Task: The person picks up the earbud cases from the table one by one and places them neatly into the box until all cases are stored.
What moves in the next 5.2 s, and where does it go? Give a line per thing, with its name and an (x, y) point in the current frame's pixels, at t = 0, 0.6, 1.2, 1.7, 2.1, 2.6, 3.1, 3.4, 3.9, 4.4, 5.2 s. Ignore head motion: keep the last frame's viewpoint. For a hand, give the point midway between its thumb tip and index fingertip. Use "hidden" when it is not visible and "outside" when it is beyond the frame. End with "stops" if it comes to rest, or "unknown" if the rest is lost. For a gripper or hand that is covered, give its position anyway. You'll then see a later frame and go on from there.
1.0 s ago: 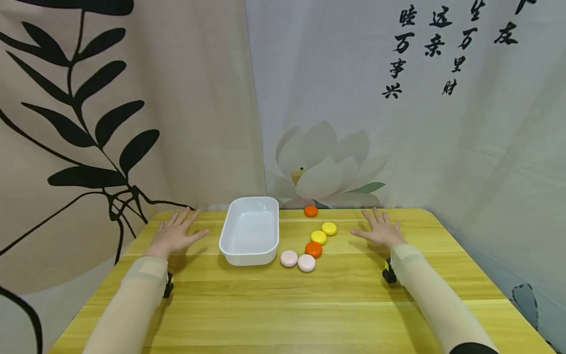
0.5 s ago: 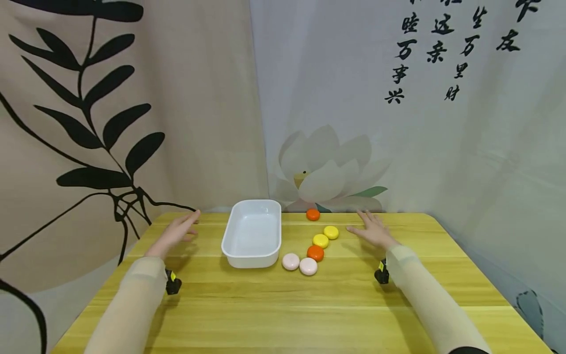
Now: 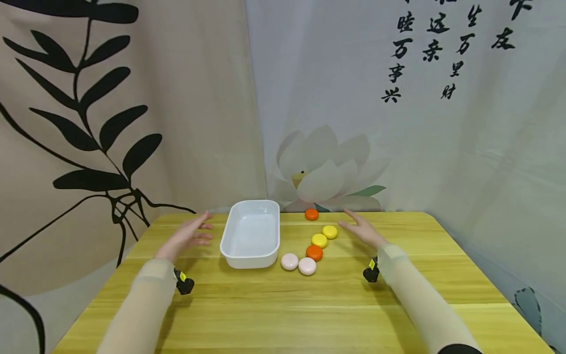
yellow round earbud case: (330, 232) (330, 232) (330, 232) (329, 230) (329, 231) (330, 231) (331, 230) (334, 229) (338, 225) stops
left hand: (205, 215) (219, 227) (220, 230) stops
right hand: (337, 216) (329, 222) (326, 226) (323, 227) (321, 229) (322, 230) (323, 230) (327, 228) (331, 224) stops

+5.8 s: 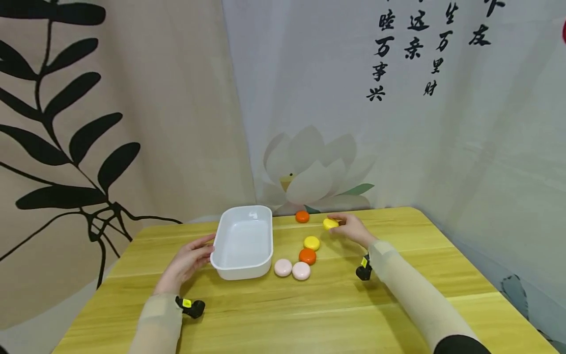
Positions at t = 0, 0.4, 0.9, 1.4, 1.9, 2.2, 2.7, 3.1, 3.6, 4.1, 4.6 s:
yellow round earbud case: (331, 223) (330, 221) (331, 215) (328, 212) (327, 209) (324, 208) (318, 204) (312, 202) (307, 202) (300, 202) (295, 201)
right hand: (323, 223) (323, 221) (323, 215) (321, 212) (320, 210) (317, 209) (310, 204) (305, 203) (300, 202) (293, 203) (288, 202)

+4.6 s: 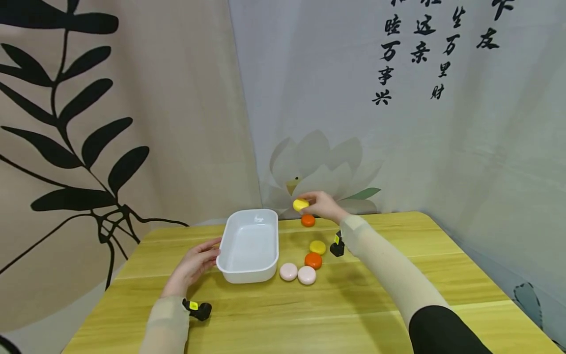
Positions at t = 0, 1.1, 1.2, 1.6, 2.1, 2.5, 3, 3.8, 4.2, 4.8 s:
yellow round earbud case: (301, 205) (286, 204) (285, 204) (275, 206) (269, 209) (263, 212) (258, 212) (250, 217) (247, 220) (243, 237)
right hand: (294, 205) (279, 205) (278, 205) (269, 207) (262, 209) (256, 212) (249, 212) (243, 218) stops

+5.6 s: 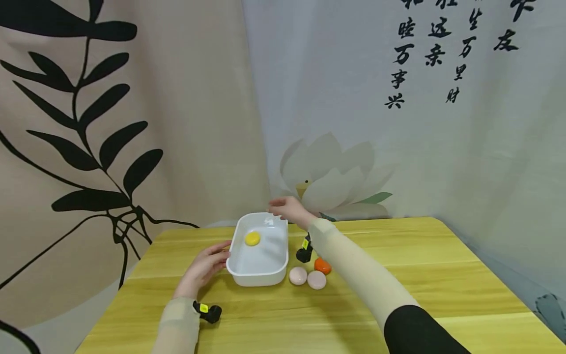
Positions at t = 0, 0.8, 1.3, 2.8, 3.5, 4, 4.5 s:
yellow round earbud case: (328, 252) (328, 252) (328, 252) (328, 250) (327, 248) (328, 244) (328, 236)
right hand: (264, 206) (314, 230) (321, 243) (318, 249) (318, 249) (319, 244) (320, 237)

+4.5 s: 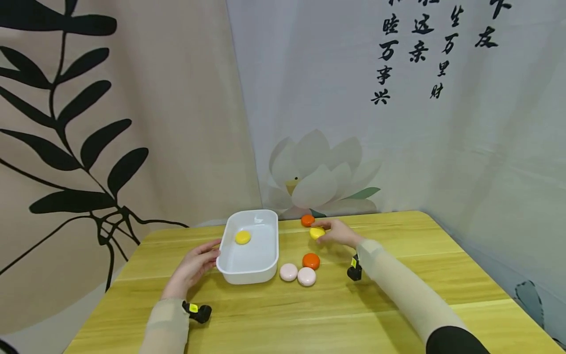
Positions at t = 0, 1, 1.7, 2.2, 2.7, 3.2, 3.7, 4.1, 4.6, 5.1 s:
yellow round earbud case: (317, 232) (316, 220) (314, 212) (308, 209) (299, 207) (292, 207) (288, 207) (282, 206) (275, 206) (270, 207)
right hand: (309, 233) (307, 221) (304, 215) (300, 210) (290, 208) (285, 209) (280, 209) (274, 207) (267, 208) (261, 208)

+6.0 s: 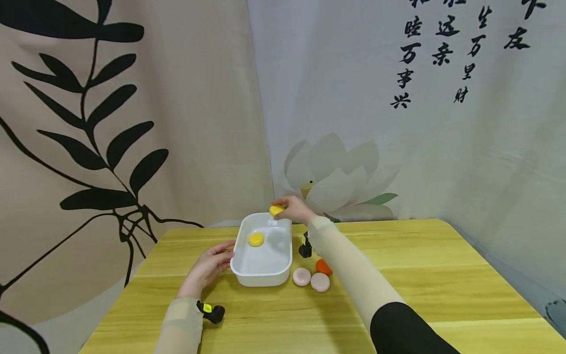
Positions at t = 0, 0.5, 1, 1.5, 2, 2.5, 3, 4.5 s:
yellow round earbud case: (277, 209) (271, 212) (271, 213) (268, 217) (268, 221) (269, 221) (274, 236) (274, 236)
right hand: (268, 211) (263, 213) (262, 214) (260, 218) (260, 221) (262, 222) (263, 222) (312, 227)

